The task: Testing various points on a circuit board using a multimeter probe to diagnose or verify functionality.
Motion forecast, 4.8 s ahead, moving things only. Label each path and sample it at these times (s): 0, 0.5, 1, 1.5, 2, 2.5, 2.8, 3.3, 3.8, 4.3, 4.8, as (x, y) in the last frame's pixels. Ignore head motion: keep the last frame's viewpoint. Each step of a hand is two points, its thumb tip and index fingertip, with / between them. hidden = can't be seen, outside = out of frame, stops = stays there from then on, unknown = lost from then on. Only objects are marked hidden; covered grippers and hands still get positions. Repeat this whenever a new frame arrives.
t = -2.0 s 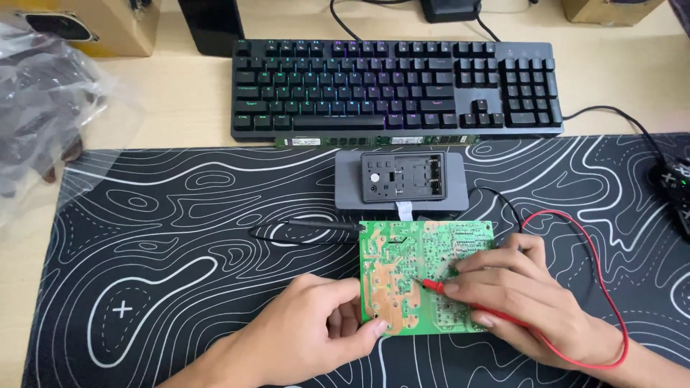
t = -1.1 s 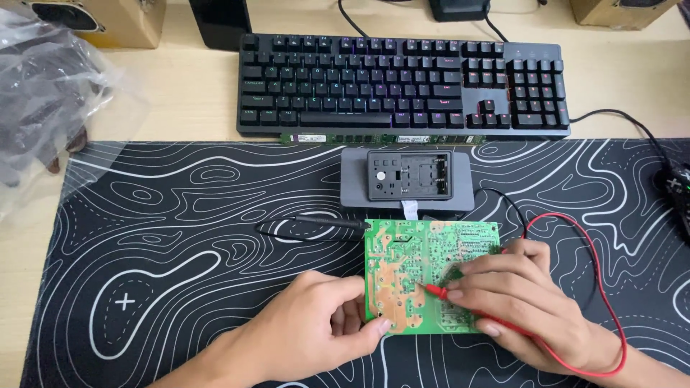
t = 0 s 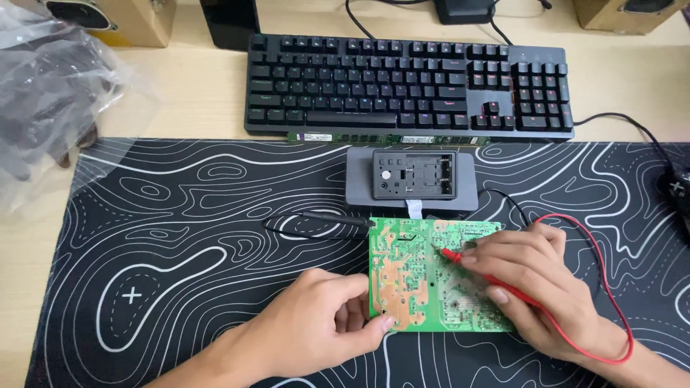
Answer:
red multimeter probe: (492, 278) (516, 268) (539, 258) (544, 274) (539, 281) (540, 292) (532, 295) (530, 307) (492, 339) (480, 327) (482, 307)
right hand: (493, 292)/(469, 263) (518, 273)/(494, 253) (542, 259)/(517, 250) (544, 276)/(518, 265) (542, 284)/(512, 272) (546, 292)/(515, 284) (535, 295)/(505, 289) (531, 309)/(502, 300) (493, 355)/(463, 325) (476, 340)/(446, 311) (485, 316)/(457, 289)

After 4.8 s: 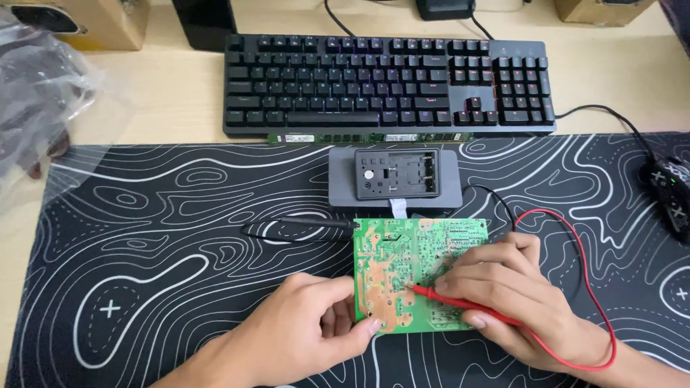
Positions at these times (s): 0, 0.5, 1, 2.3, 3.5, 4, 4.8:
red multimeter probe: (467, 305) (475, 293) (489, 275) (512, 247) (494, 349) (480, 358) (498, 309)
right hand: (469, 314)/(442, 288) (480, 299)/(453, 282) (494, 276)/(468, 264) (525, 234)/(491, 238) (495, 379)/(477, 335) (475, 354)/(461, 346) (503, 315)/(475, 295)

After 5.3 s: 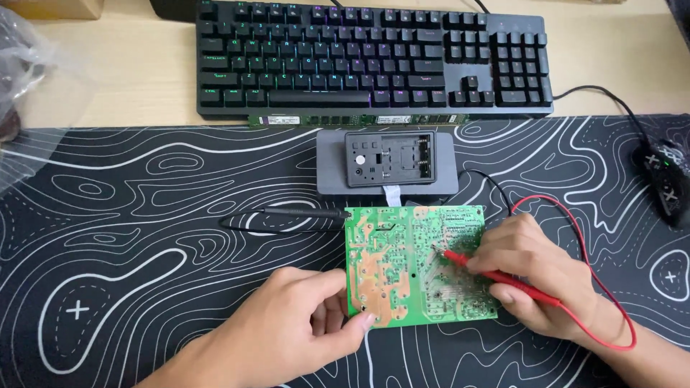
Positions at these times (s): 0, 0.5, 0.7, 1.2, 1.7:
red multimeter probe: (499, 277) (499, 272) (503, 269) (511, 261) (518, 251)
right hand: (497, 289)/(472, 262) (469, 271)/(464, 249) (472, 269)/(464, 251) (478, 258)/(471, 244) (483, 248)/(474, 240)

